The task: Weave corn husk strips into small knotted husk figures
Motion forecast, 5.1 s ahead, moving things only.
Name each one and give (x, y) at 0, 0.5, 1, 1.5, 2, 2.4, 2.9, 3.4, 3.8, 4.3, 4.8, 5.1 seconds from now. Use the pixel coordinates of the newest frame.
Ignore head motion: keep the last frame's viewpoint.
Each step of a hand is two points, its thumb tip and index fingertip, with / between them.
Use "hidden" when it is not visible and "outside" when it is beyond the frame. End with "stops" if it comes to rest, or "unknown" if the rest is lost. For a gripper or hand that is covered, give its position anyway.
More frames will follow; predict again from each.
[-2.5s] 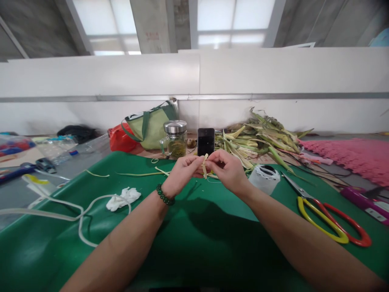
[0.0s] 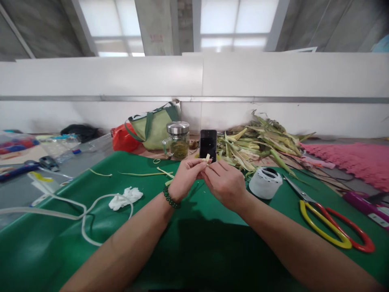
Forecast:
left hand: (212, 162)/(214, 164) (216, 162)/(215, 169) (214, 161)/(214, 168) (211, 162)/(212, 169) (211, 161)/(209, 172) (210, 159)/(212, 165) (213, 161)/(211, 168) (212, 160)/(212, 162) (209, 164)/(215, 162) (211, 171)/(217, 167) (210, 164)/(205, 165) (210, 163)/(206, 164)
right hand: (204, 173)/(204, 175) (213, 157)/(215, 164) (216, 157)/(216, 161) (207, 168)/(209, 171) (211, 161)/(211, 165) (206, 168)/(206, 172) (211, 161)/(216, 168) (207, 166)/(204, 167) (209, 165)/(206, 167) (209, 166)/(210, 162) (212, 161)/(211, 163) (211, 161)/(208, 164)

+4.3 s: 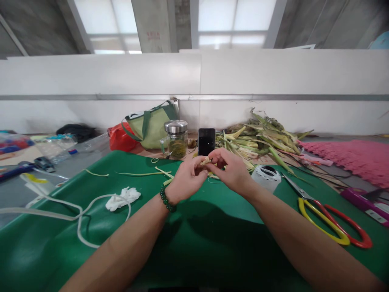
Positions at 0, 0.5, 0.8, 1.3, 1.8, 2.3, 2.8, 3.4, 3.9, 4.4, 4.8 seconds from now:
left hand: (209, 170)/(215, 166) (208, 163)/(203, 164) (208, 161)/(204, 163) (212, 161)/(208, 164) (212, 162)/(205, 165) (213, 163)/(205, 166) (214, 161)/(203, 164) (218, 168)/(209, 162) (214, 166)/(206, 168) (212, 160)/(203, 165) (211, 158)/(202, 165)
right hand: (207, 164)/(208, 160) (210, 160)/(209, 162) (209, 160)/(206, 162) (208, 160)/(207, 163) (206, 164)/(207, 163) (206, 163)/(210, 163) (206, 166)/(212, 163) (211, 164)/(210, 163) (207, 163)/(210, 169) (208, 166)/(208, 169) (210, 164)/(208, 166)

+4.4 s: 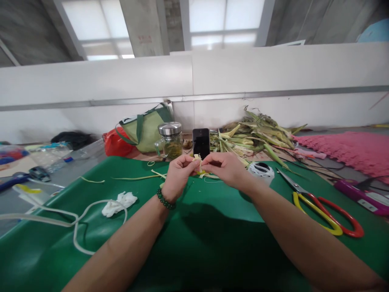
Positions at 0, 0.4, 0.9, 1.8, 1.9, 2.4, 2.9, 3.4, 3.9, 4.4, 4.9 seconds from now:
right hand: (202, 167)/(203, 170) (204, 165)/(202, 167) (203, 165)/(203, 168) (204, 159)/(206, 162) (204, 160)/(206, 162) (206, 164)/(205, 168) (206, 161)/(203, 163) (200, 163)/(201, 161) (206, 158)/(202, 161) (205, 159)/(199, 164) (206, 162)/(205, 161)

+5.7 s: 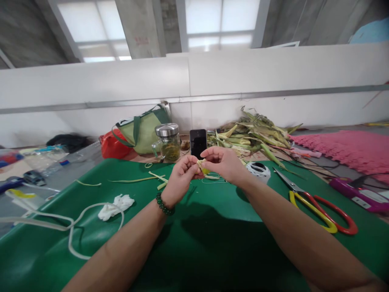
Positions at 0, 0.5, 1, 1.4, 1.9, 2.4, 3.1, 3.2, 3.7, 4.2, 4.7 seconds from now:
right hand: (202, 163)/(200, 159) (203, 168)/(202, 168) (203, 167)/(205, 167) (204, 167)/(206, 166) (204, 167)/(204, 166) (202, 166)/(203, 168) (201, 170)/(202, 169) (201, 170)/(204, 169) (203, 169)/(203, 169) (203, 168)/(202, 170) (202, 166)/(205, 167)

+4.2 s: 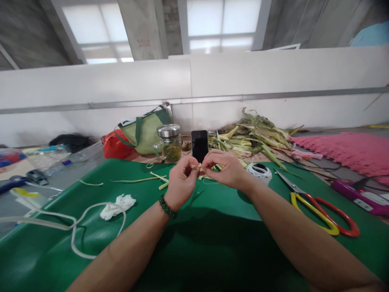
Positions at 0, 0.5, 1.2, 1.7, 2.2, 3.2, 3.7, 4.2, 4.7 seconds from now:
left hand: (201, 167)/(197, 169) (202, 166)/(200, 172) (201, 169)/(202, 169) (201, 175)/(206, 177) (201, 174)/(205, 178) (210, 169)/(210, 168) (208, 170)/(209, 170) (202, 165)/(208, 168) (210, 172)/(212, 173)
right hand: (205, 168)/(203, 171) (204, 166)/(207, 167) (205, 167)/(205, 171) (212, 171)/(213, 177) (208, 173)/(210, 177) (205, 164)/(208, 168) (205, 162)/(210, 167) (204, 161)/(207, 165) (207, 158)/(210, 165)

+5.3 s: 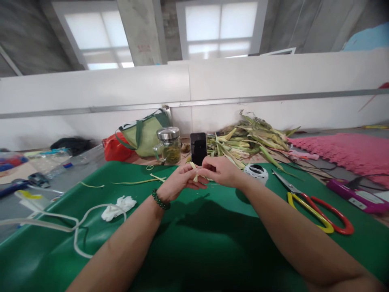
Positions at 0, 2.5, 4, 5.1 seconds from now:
small knotted corn husk figure: (195, 170) (186, 158) (195, 169) (196, 181)
thin corn husk strip: (208, 184) (208, 184) (202, 165) (200, 178)
left hand: (204, 168)/(203, 175) (185, 155)/(190, 152) (207, 174)/(204, 176) (205, 187)/(204, 189)

